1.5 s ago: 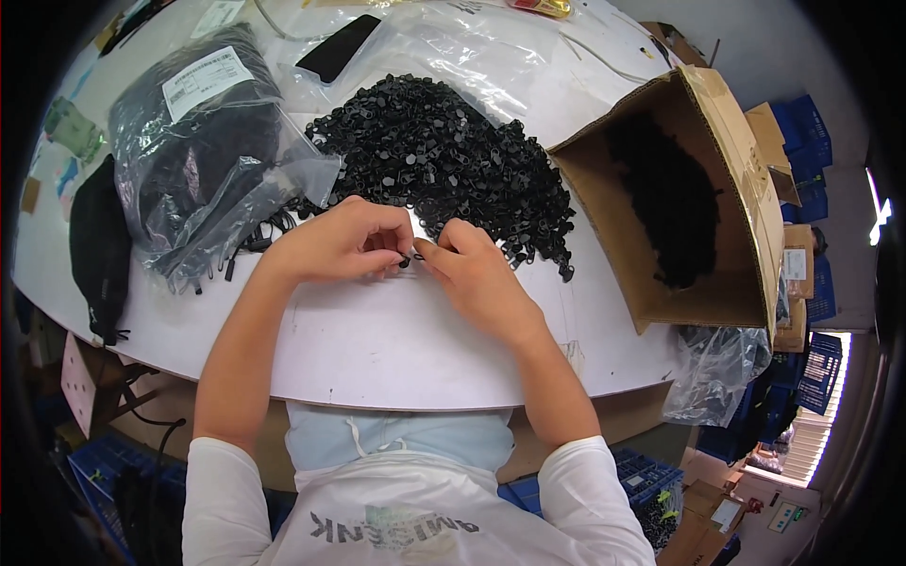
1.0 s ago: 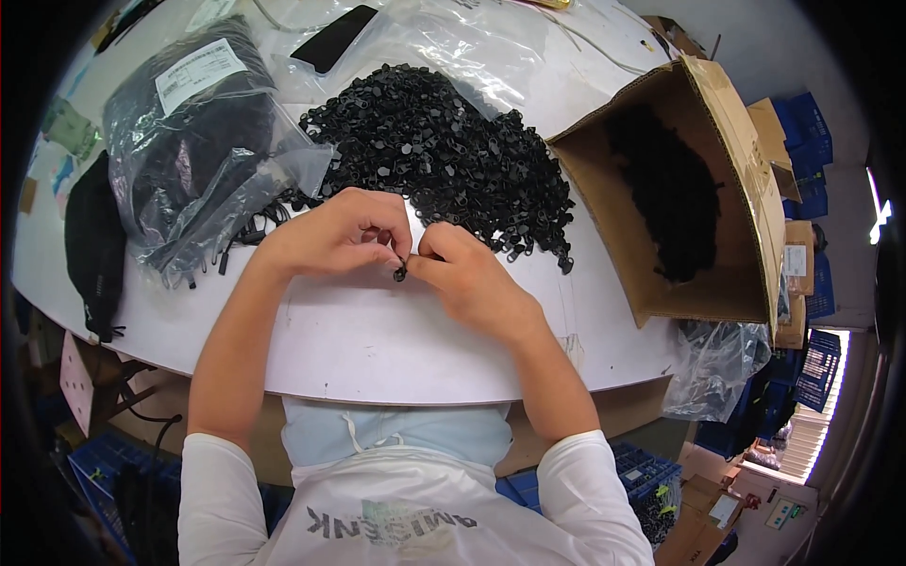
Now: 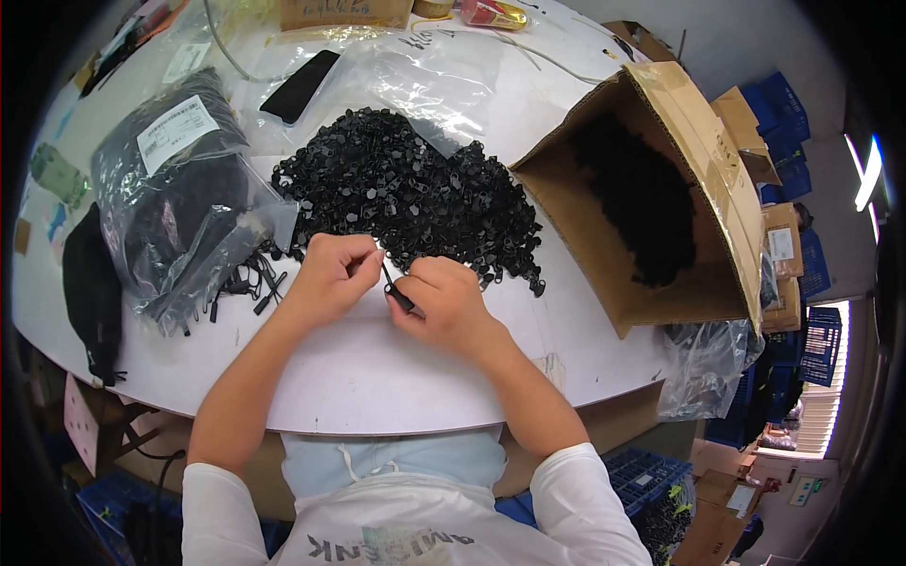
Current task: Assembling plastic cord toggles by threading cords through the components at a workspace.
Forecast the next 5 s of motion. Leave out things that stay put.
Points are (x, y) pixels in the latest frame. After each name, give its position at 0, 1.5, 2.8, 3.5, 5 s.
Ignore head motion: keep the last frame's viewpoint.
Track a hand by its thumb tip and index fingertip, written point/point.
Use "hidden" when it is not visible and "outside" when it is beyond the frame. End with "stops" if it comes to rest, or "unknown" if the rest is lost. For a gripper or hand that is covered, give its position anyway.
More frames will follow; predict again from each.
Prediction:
black cord pull loop: (399, 296) (400, 277) (434, 308) hidden hidden
small black zipper slider: (388, 289) (393, 269) (417, 303) hidden hidden
bunch of black cord pulls: (255, 280) (255, 280) (255, 280) (255, 280) (221, 283)
left hand: (383, 259)/(367, 277) (378, 266)/(385, 254) (417, 291)/(393, 288) (431, 336)/(393, 315) (435, 498)/(395, 493)
right hand: (395, 299)/(403, 290) (397, 285)/(411, 285) (422, 311)/(432, 312) (615, 240)/(614, 232) (239, 278)/(232, 267)

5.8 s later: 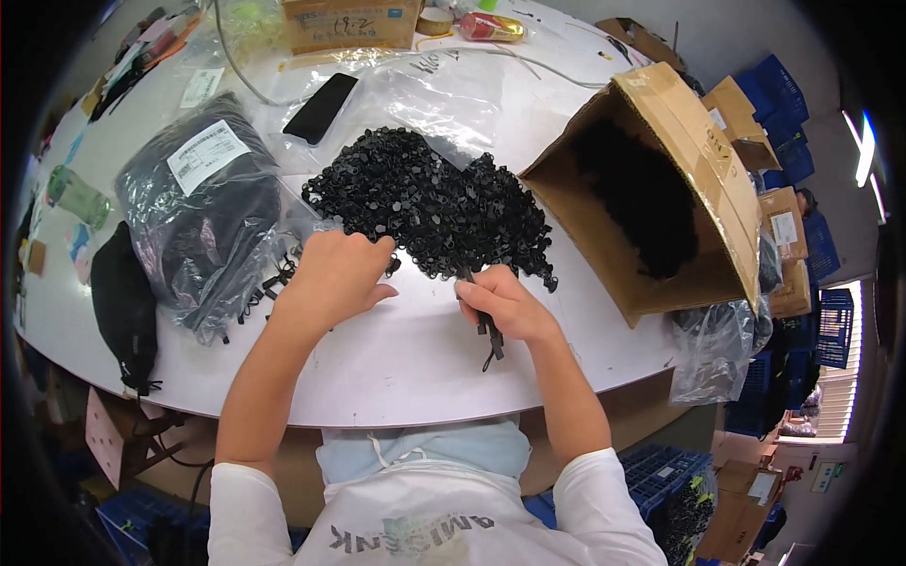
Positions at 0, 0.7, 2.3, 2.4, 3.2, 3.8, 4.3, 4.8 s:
bunch of black cord pulls: (484, 317) (441, 339) (426, 351) stops
black cord pull loop: hidden hidden (433, 296) (430, 293) (440, 318) (428, 311) (418, 286) (415, 293)
small black zipper slider: hidden hidden (390, 284) (391, 283) (405, 254) (382, 239) (405, 281) (408, 264)
left hand: (387, 288)/(371, 261) (342, 285)/(341, 276) (400, 261)/(392, 259) (400, 261)/(392, 260) (399, 262)/(394, 251) (382, 239)/(369, 250) (400, 261)/(393, 269) (398, 259)/(394, 259)
right hand: (462, 280)/(477, 318) (424, 337)/(421, 337) (420, 316)/(408, 322) (419, 315)/(407, 324) (421, 331)/(412, 333) (414, 321)/(409, 312) (416, 285)/(419, 286) (404, 300)/(411, 294)

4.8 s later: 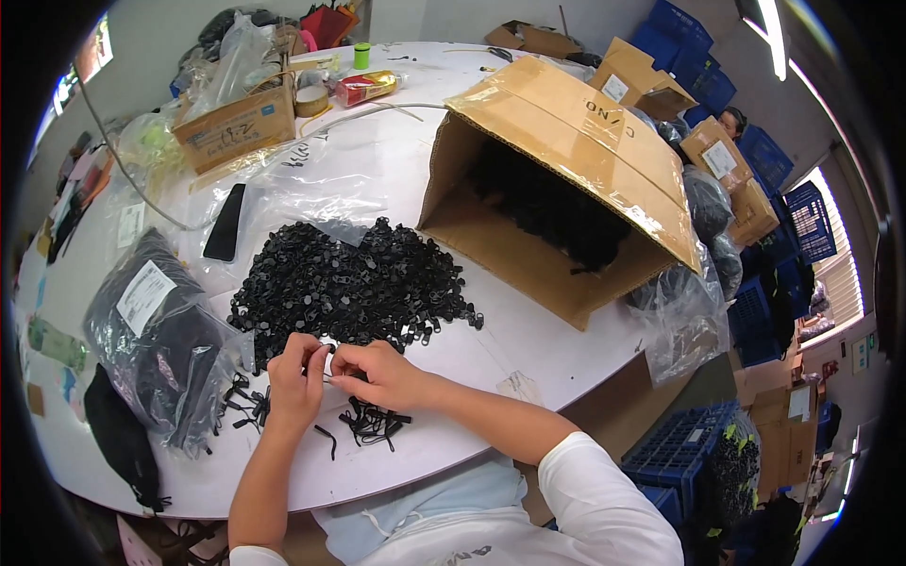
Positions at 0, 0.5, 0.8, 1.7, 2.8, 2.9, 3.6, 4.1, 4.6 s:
black cord pull loop: (344, 374) (327, 383) (337, 347) (342, 365) (359, 367) (359, 368) (380, 359) (378, 369) (367, 360)
small black zipper slider: (330, 350) (328, 353) (331, 345) hidden hidden hidden (368, 353) (363, 361) hidden
left hand: (320, 348)/(316, 349) (316, 347)/(311, 351) (325, 340)/(321, 346) (333, 359)/(327, 369) (352, 365)/(343, 370) (349, 365)/(342, 368) (360, 343)/(359, 340) (360, 354)/(359, 354) (351, 365)/(348, 357)
right hand: (335, 383)/(341, 375) (333, 387)/(335, 380) (349, 354)/(345, 344) (356, 374)/(356, 370) (362, 372)/(356, 362) (359, 370)/(355, 361) (370, 362)/(373, 359) (360, 374)/(367, 372) (361, 364)/(364, 359)

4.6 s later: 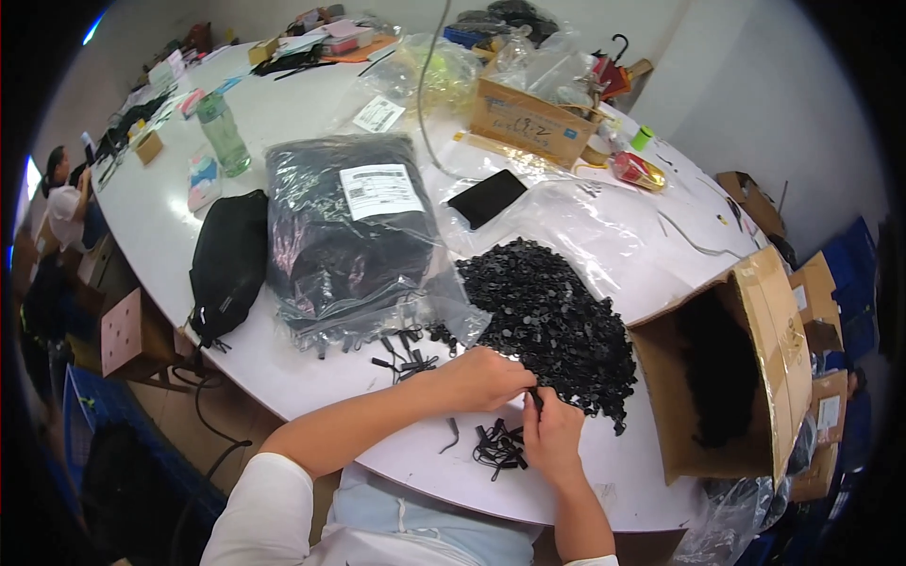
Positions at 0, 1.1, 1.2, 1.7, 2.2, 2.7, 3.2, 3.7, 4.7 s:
black cord pull loop: hidden hidden hidden hidden hidden (571, 450) (595, 455) (596, 453) hidden
black cord pull loop: hidden hidden hidden hidden hidden hidden (582, 449) (586, 476) (569, 473)
left hand: (521, 393)/(524, 385) (532, 399)/(528, 392) (528, 388)/(528, 383) (517, 383)/(502, 375) (500, 377)/(487, 356) (496, 369)/(490, 359) (495, 367)/(496, 357) (510, 367)/(512, 359) (513, 372)/(512, 368)
right hand: (529, 398)/(533, 396) (524, 402)/(522, 413) (527, 400)/(521, 415) (519, 407)/(526, 412) (704, 405)/(691, 395) (572, 457)/(571, 436) (590, 464)/(615, 447) (596, 464)/(602, 459) (547, 370)/(556, 383)

